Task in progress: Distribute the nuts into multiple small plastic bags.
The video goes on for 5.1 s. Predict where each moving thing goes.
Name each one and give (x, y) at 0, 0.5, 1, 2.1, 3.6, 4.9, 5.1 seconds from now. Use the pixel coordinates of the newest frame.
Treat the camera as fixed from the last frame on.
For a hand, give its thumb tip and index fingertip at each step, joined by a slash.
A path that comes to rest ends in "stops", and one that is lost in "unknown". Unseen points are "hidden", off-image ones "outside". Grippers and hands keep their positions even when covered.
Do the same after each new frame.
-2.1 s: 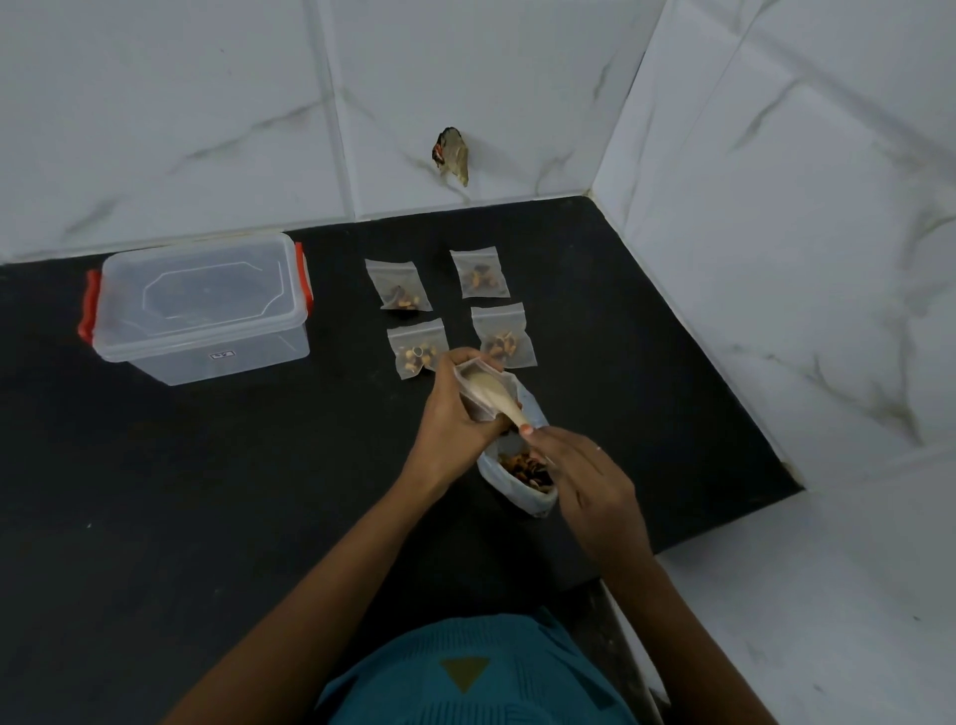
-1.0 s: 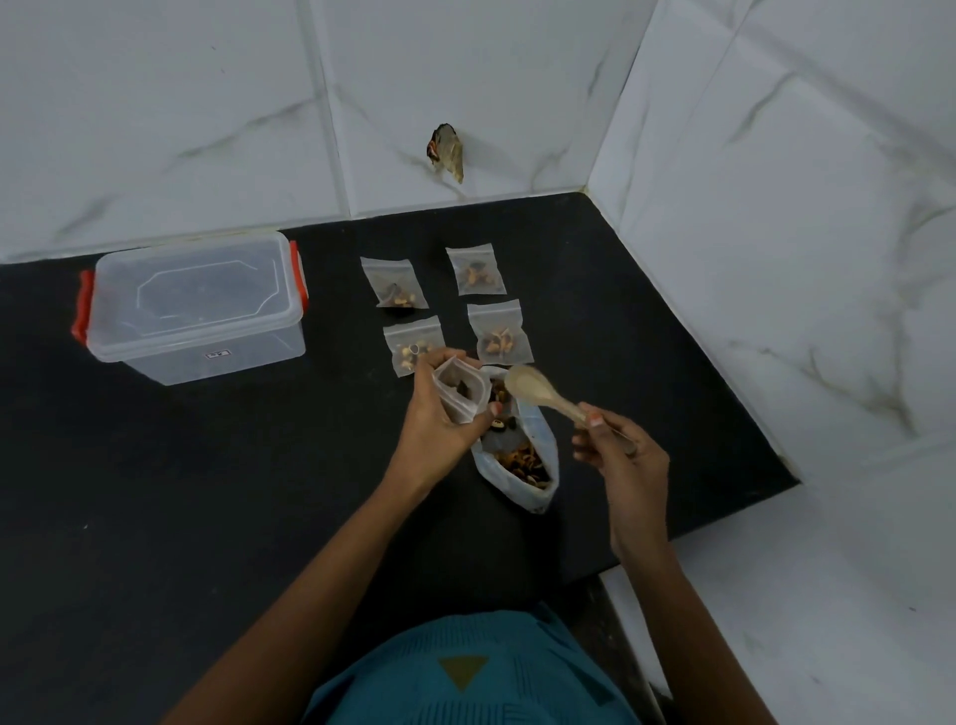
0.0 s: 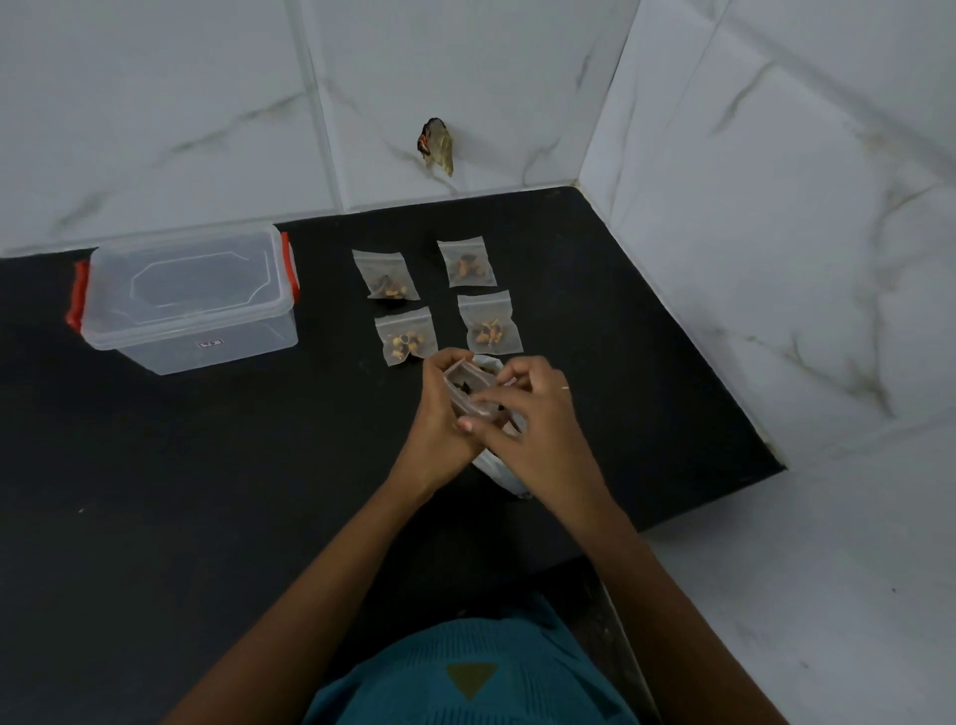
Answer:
small zip bag of nuts: (474, 390) (482, 382) (481, 387) (480, 351) (486, 344) (550, 292) (543, 269)
left hand: (512, 418)/(477, 357) (453, 351)/(460, 343) (459, 333)/(467, 327) (483, 325)/(481, 312) (466, 304)/(482, 308) (543, 281)/(536, 268) (536, 266)/(518, 258)
right hand: (463, 419)/(469, 393) (510, 384)/(508, 371) (499, 361)/(505, 324) (499, 327)/(499, 314) (504, 312)/(499, 302) (570, 265)/(568, 254) (570, 255)/(572, 245)

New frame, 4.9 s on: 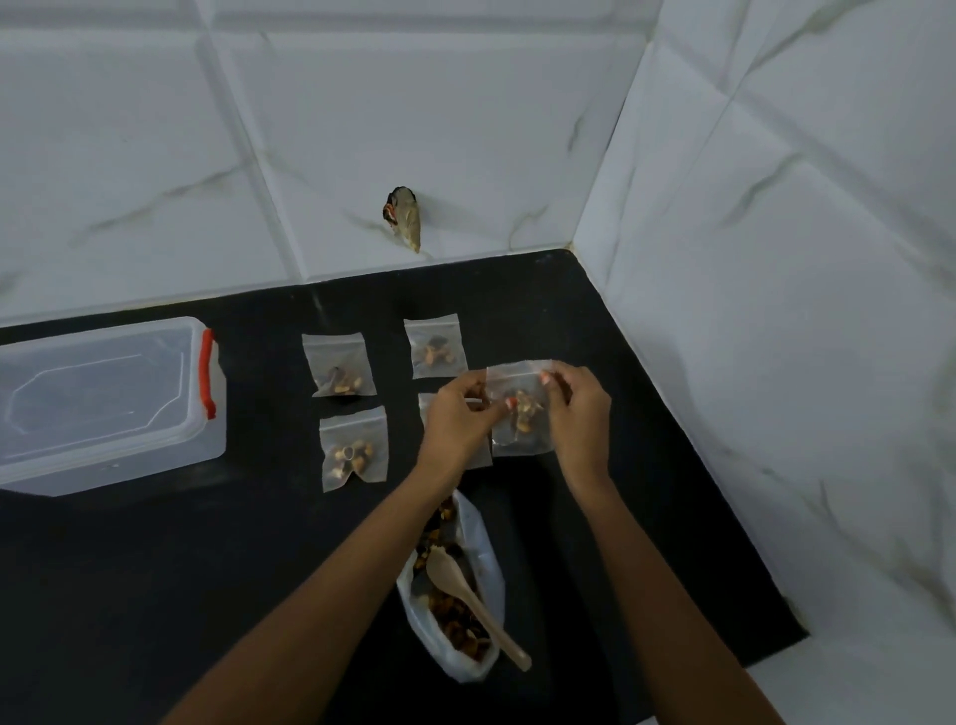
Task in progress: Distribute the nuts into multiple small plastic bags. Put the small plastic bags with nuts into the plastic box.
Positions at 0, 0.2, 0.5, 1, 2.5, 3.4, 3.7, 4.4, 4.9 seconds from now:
small zip bag of nuts: (521, 408) (518, 368) (520, 339) (519, 335) (505, 344) stops
clear plastic box with red latches: (102, 422) (102, 422) (102, 422) (102, 422) (102, 422) (106, 437) (64, 523) (93, 640) (103, 630)
clear plastic box lid: (87, 398) (87, 398) (87, 398) (87, 398) (87, 398) (85, 408) (41, 498) (76, 636) (95, 628)
left hand: (512, 398)/(505, 378) (510, 365)/(491, 351) (505, 339)/(501, 327) (509, 339)/(507, 322) outside outside outside outside (133, 618)/(101, 528)
right hand: (547, 375)/(547, 358) (551, 352)/(553, 342) (541, 332)/(541, 318) (540, 327)/(538, 315) (87, 425)/(98, 345) (157, 400)/(182, 343) (124, 495)/(158, 423) (140, 641)/(181, 551) (171, 576)/(203, 540)

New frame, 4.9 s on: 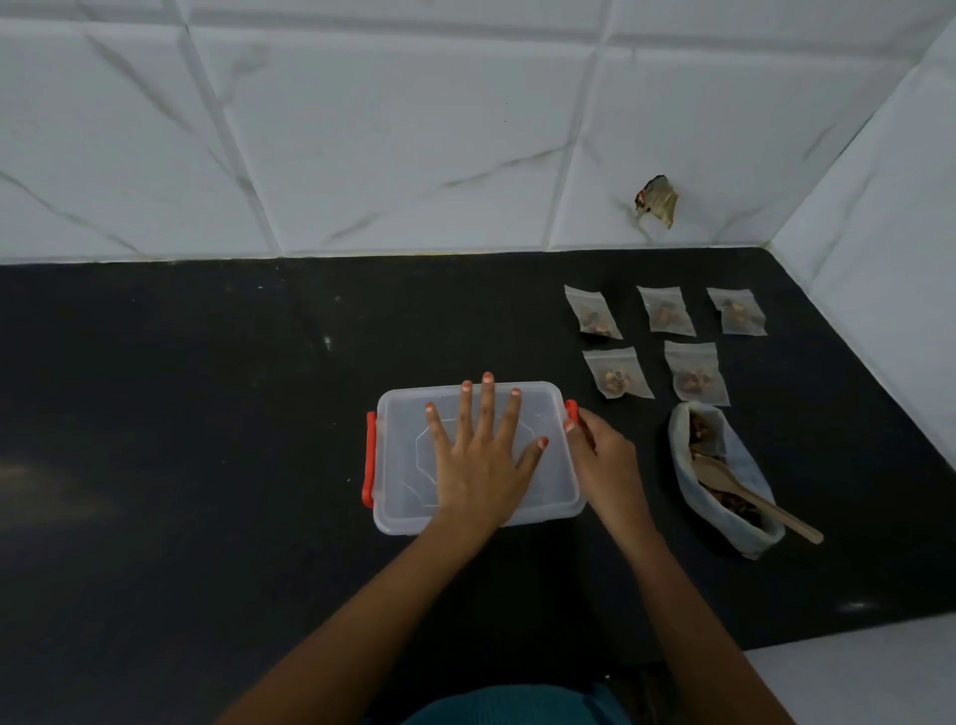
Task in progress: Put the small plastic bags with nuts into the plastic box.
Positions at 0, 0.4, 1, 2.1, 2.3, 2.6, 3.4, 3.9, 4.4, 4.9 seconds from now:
clear plastic box lid: (476, 456) (477, 457) (482, 454) (482, 456) (485, 456) (485, 457) (481, 455) (482, 457) (483, 374) (459, 329)
left hand: (541, 438)/(513, 376) (541, 439)/(515, 377) (382, 420)/(358, 387) (356, 384)/(407, 392) (345, 377)/(414, 402) (343, 381)/(418, 406) (389, 436)/(366, 412) (389, 443)/(384, 435) (390, 365)/(384, 378) (392, 318)/(378, 308)
right hand: (567, 414)/(563, 403) (583, 425)/(564, 435) (417, 438)/(433, 386) (406, 393)/(406, 361) (395, 385)/(388, 371) (406, 404)/(397, 395) (556, 415)/(570, 382) (569, 433)/(571, 441) (573, 357)/(576, 381) (522, 316)/(532, 325)

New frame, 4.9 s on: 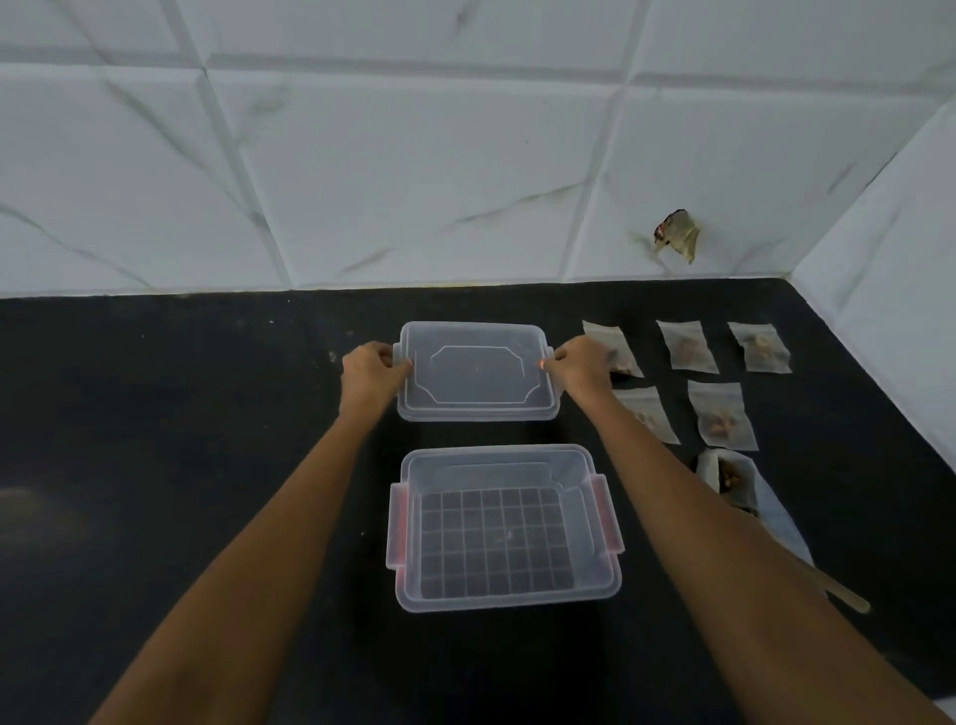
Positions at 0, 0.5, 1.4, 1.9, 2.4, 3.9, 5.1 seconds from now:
small zip bag of nuts: (647, 414) (647, 414) (647, 414) (643, 414) (660, 410) (477, 530) (444, 527)
small zip bag of nuts: (721, 416) (721, 416) (721, 416) (717, 414) (738, 406) (522, 524) (524, 530)
clear plastic box lid: (476, 371) (467, 391) stops
left hand: (408, 360)/(393, 349) (406, 386)/(394, 381) (661, 409)/(625, 373) (648, 409)/(595, 398) (672, 406)/(641, 401) (462, 519)/(452, 486) (541, 451)/(525, 418)
right hand: (541, 357)/(550, 365) (526, 377)/(536, 369) (697, 398)/(705, 372) (708, 416)/(730, 405) (728, 411)/(736, 404) (531, 491)/(523, 486) (561, 472)/(556, 430)

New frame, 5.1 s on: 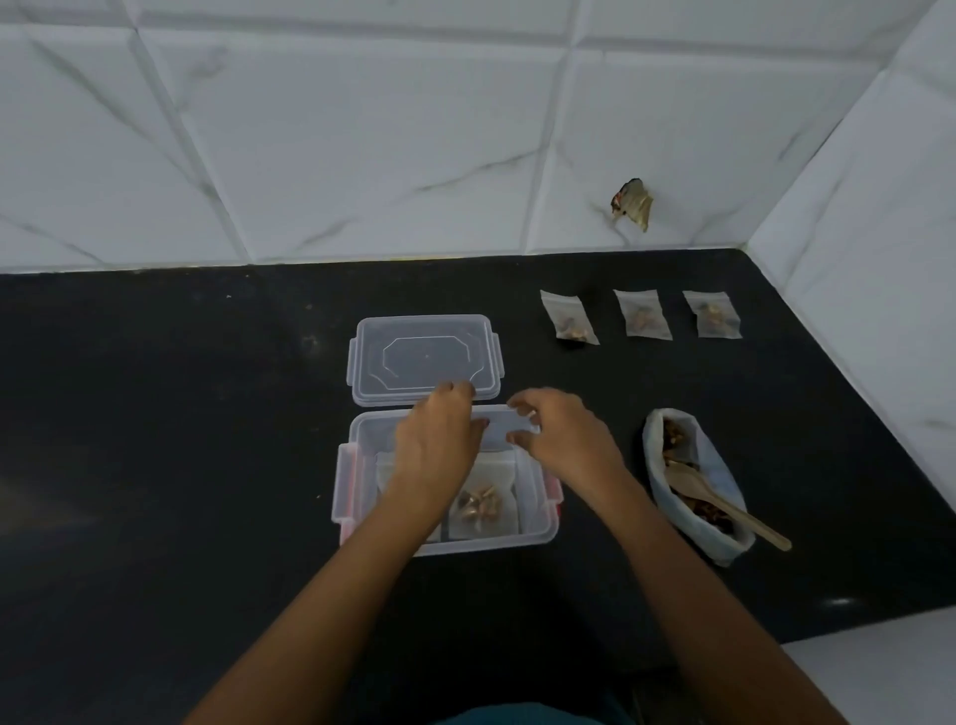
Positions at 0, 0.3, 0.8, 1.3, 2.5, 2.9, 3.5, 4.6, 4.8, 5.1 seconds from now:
small zip bag of nuts: (569, 317) (569, 317) (571, 318) (571, 321) (448, 437) (422, 481) (429, 479) (404, 488) stops
small zip bag of nuts: (642, 314) (642, 314) (641, 311) (635, 316) (555, 433) (478, 481) (464, 492) (478, 485) stops
left hand: (485, 408)/(472, 378) (556, 338)/(532, 311) (578, 313)/(540, 315) (578, 311)/(551, 307) (450, 435)/(418, 415) (417, 472)/(390, 424) (413, 488)/(397, 472) (573, 430)/(535, 364) (580, 430)/(537, 368) (587, 434)/(541, 370)
right hand: (505, 428)/(503, 390) (593, 359)/(600, 331) (644, 312)/(658, 301) (631, 313)/(648, 308) (555, 427)/(581, 386) (476, 470)/(495, 424) (494, 471)/(494, 484) (601, 417)/(592, 410) (661, 394)/(650, 393) (713, 340)/(711, 338)

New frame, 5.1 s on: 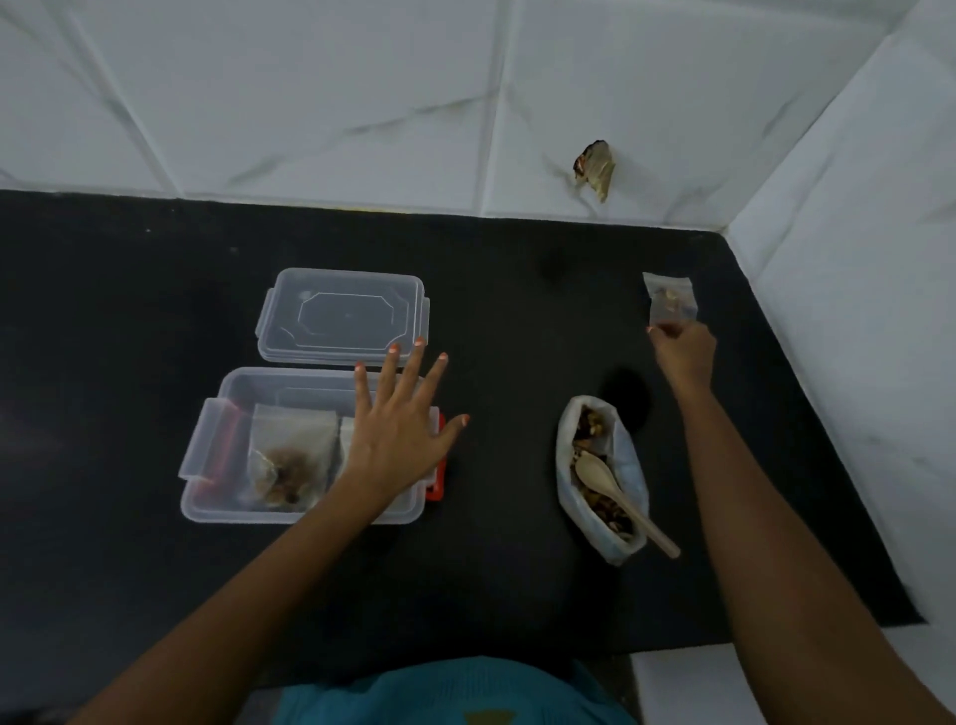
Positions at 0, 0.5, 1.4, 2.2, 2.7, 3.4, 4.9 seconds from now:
small zip bag of nuts: (671, 299) (670, 297) (596, 306) (369, 403) (350, 455) (352, 455) (348, 475)
left hand: (471, 415)/(444, 341) (467, 407)/(440, 347) (467, 408)/(444, 342) (338, 406)/(345, 395) (306, 438)/(303, 429) (301, 435)/(303, 422) (263, 317)/(267, 321)
right hand: (652, 327)/(653, 325) (666, 293)/(688, 301) (595, 313)/(604, 301) (352, 424)/(376, 408) (364, 448)/(374, 426) (354, 454)/(366, 447) (407, 316)/(423, 319)

